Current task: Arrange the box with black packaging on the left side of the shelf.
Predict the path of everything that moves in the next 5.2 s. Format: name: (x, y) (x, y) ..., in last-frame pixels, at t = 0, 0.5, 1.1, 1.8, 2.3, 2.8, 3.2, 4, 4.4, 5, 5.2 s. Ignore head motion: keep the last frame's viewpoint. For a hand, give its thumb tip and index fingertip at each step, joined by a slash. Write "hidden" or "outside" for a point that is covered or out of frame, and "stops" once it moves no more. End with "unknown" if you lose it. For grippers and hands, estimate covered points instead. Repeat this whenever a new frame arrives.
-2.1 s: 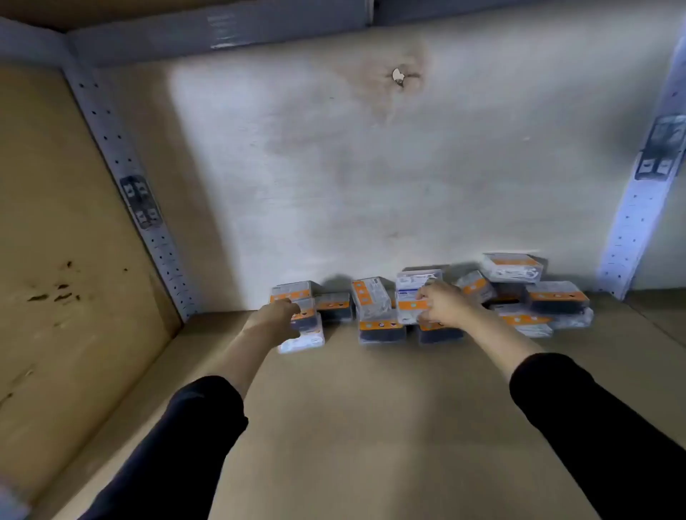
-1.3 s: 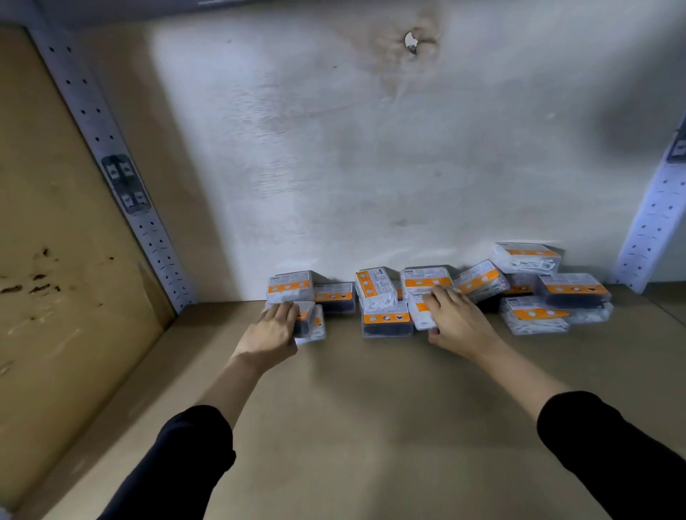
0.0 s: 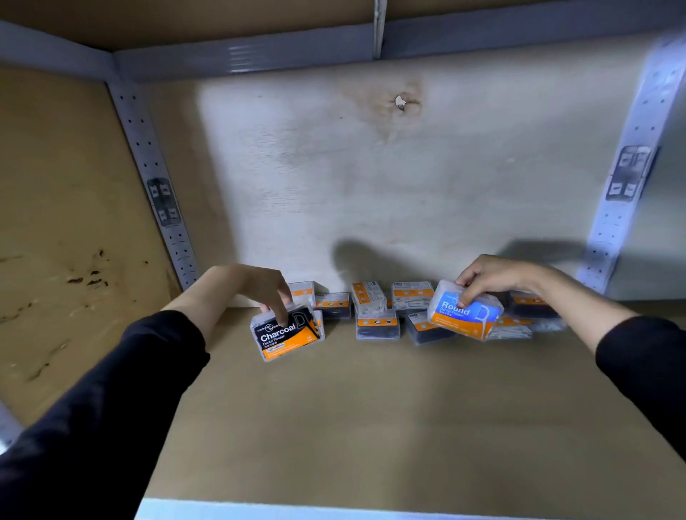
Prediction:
black Charcoal floss box: (285, 333) (282, 338) (271, 351) (257, 364) (258, 365) (262, 366) stops
blue Round floss box: (464, 311) (478, 317) (581, 355) (583, 365) (575, 367) (572, 366) (572, 365) (580, 360) stops
left hand: (286, 323)/(288, 312) (283, 334)/(288, 318) (271, 344)/(279, 329) (249, 367)/(262, 342) (256, 360)/(262, 343) (256, 359)/(261, 344) (256, 358)/(261, 341) (296, 316)/(299, 301) (309, 331)/(312, 309) stops
right hand: (458, 306)/(458, 304) (472, 312)/(468, 309) (575, 355)/(561, 344) (580, 371)/(578, 362) (572, 367)/(564, 356) (575, 357)/(564, 339) (576, 358)/(564, 341) (489, 317)/(485, 303) (428, 327)/(424, 308) (422, 328)/(418, 315) (419, 315)/(434, 321)

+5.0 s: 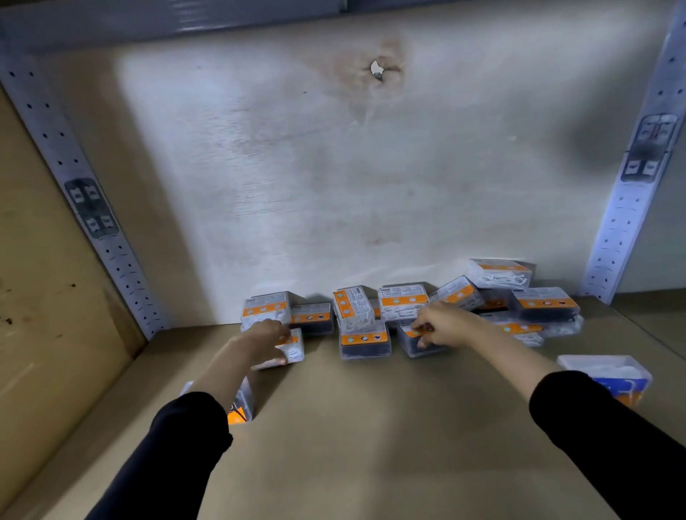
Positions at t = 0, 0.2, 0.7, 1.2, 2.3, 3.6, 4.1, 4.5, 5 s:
purple-blue Smooth floss box: (282, 350) (278, 350) (278, 343) (279, 343) (290, 372) (412, 399) stops
black Charcoal floss box: (421, 340) (434, 337) (432, 334) (436, 329) (549, 355) (572, 354) (532, 349) (377, 363) (316, 391)
left hand: (288, 352)/(289, 327) (285, 352)/(288, 333) (289, 335)/(286, 318) (281, 344)/(281, 321) (298, 368)/(299, 332) (411, 402)/(414, 364) (393, 386)/(389, 355) (223, 441)/(227, 424) (179, 457)/(159, 437)
right hand: (416, 344)/(411, 326) (412, 329)/(431, 335) (415, 336)/(425, 324) (431, 332)/(430, 319) (553, 360)/(536, 326) (571, 362)/(549, 333) (533, 357)/(517, 325) (372, 371)/(369, 336) (310, 402)/(308, 373)

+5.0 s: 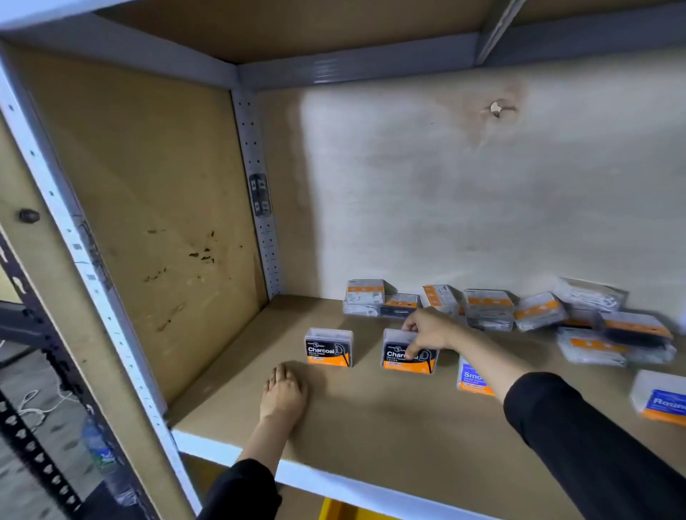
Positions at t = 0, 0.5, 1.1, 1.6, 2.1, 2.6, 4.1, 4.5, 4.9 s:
black Charcoal floss box: (409, 352) (389, 355) stops
purple-blue Smooth floss box: (366, 291) (366, 291) (366, 291) (366, 291) (366, 291) (372, 292) (381, 294) (391, 310) (418, 328)
purple-blue Smooth floss box: (441, 299) (441, 299) (441, 299) (441, 299) (441, 299) (432, 299) (489, 293) (514, 309) (535, 321)
left hand: (301, 377)/(285, 363) (301, 378)/(287, 363) (302, 379)/(287, 363) (291, 329)/(291, 320) (351, 295)/(358, 280) (363, 305)/(366, 287) (379, 283)/(382, 274) (390, 295)/(392, 283) (417, 315)/(420, 301)
right hand: (406, 357)/(404, 338) (384, 360)/(383, 341) (380, 358)/(381, 343) (412, 310)/(414, 300) (439, 297)/(443, 287) (420, 316)/(433, 288) (495, 297)/(485, 291) (513, 310)/(510, 305) (535, 317)/(528, 302)

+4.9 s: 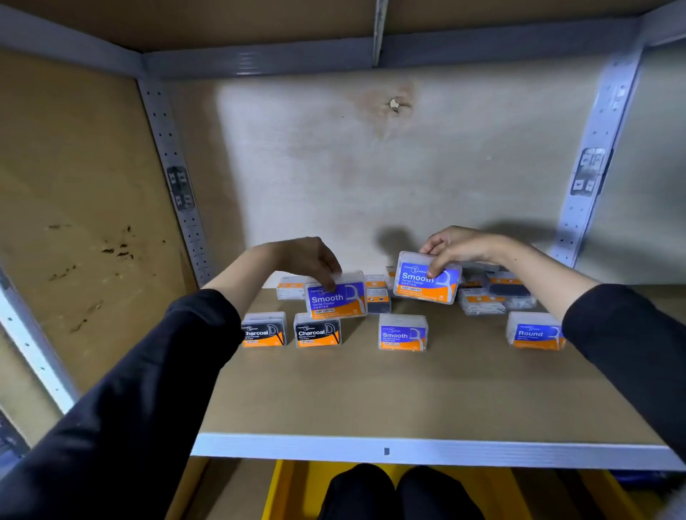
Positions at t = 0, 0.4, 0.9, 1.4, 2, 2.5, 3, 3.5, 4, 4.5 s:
purple-blue Smooth floss box: (337, 297) (388, 341) (400, 349) stops
purple-blue Smooth floss box: (427, 279) (459, 328) (454, 351) stops
black Charcoal floss box: (332, 286) (332, 286) (332, 286) (332, 286) (332, 286) (333, 287) (333, 287) (333, 270) (351, 263) (387, 295)
blue Round floss box: (405, 275) (405, 275) (405, 275) (405, 275) (405, 275) (400, 276) (400, 275) (408, 267) (430, 265) (479, 289)
left hand: (334, 285)/(337, 274) (388, 335)/(391, 316) (402, 342)/(408, 328) (399, 343)/(411, 321) (351, 279)/(354, 271) (326, 294)/(329, 273) (325, 296)/(326, 282) (328, 272)/(329, 265) (344, 263)/(345, 261) (377, 292)/(379, 287)
right hand: (426, 275)/(420, 264) (461, 332)/(452, 314) (454, 353)/(444, 332) (455, 350)/(442, 329) (431, 285)/(427, 276) (407, 287)/(400, 268) (409, 282)/(403, 267) (410, 265)/(408, 260) (431, 263)/(429, 256) (476, 283)/(469, 276)

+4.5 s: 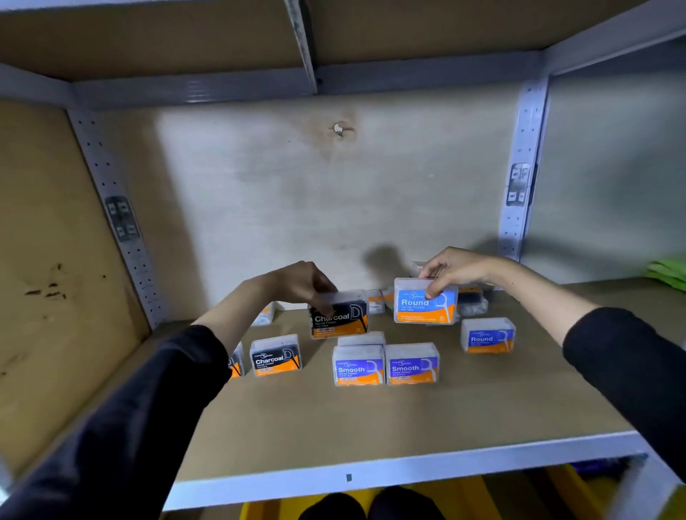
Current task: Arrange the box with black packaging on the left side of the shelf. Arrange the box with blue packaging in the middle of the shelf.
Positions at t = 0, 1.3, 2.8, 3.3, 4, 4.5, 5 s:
black Charcoal floss box: (339, 315) (376, 317) (212, 387) (213, 392) (218, 388) (215, 383) (215, 383)
blue Round floss box: (426, 301) (508, 352) stops
left hand: (329, 313)/(329, 308) (369, 313)/(373, 306) (202, 387)/(205, 358) (204, 394)/(208, 368) (207, 393)/(220, 367) (226, 349)/(226, 330) (249, 318)/(254, 296)
right hand: (424, 296)/(417, 289) (513, 349)/(500, 327) (288, 394)/(287, 381) (274, 410)/(281, 382) (275, 412)/(282, 382) (278, 367)/(276, 358) (332, 320)/(333, 305)

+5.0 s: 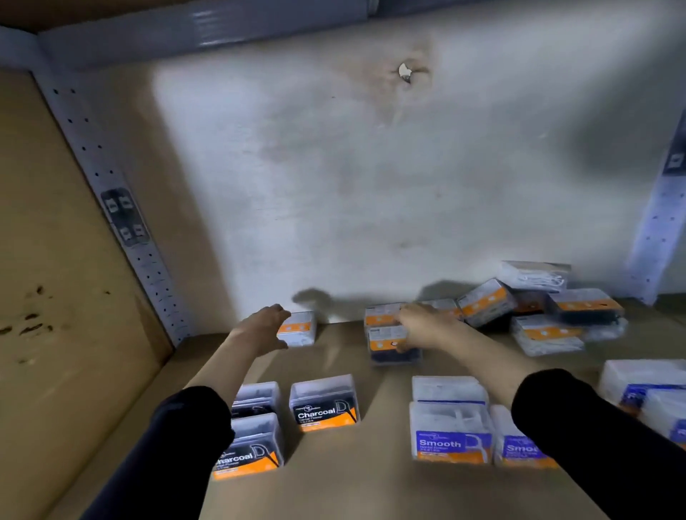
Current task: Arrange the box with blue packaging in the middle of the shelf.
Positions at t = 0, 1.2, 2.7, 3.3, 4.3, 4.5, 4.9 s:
purple-blue Smooth floss box: (297, 329) (292, 333) (371, 405) (371, 413) (190, 464) (163, 475) (189, 458)
black Charcoal floss box: (391, 344) (395, 343) (587, 423) (594, 418) (339, 447) (330, 453) (329, 463)
left hand: (287, 341)/(291, 310) (293, 331)/(286, 321) (359, 405)/(366, 360) (360, 415)/(367, 367) (176, 469)/(198, 408) (147, 482)/(172, 421) (175, 468)/(196, 406)
right hand: (397, 349)/(395, 325) (391, 348)/(392, 326) (570, 405)/(546, 378) (577, 396)/(548, 363) (345, 443)/(336, 395) (335, 455)/(332, 415) (333, 439)/(333, 394)

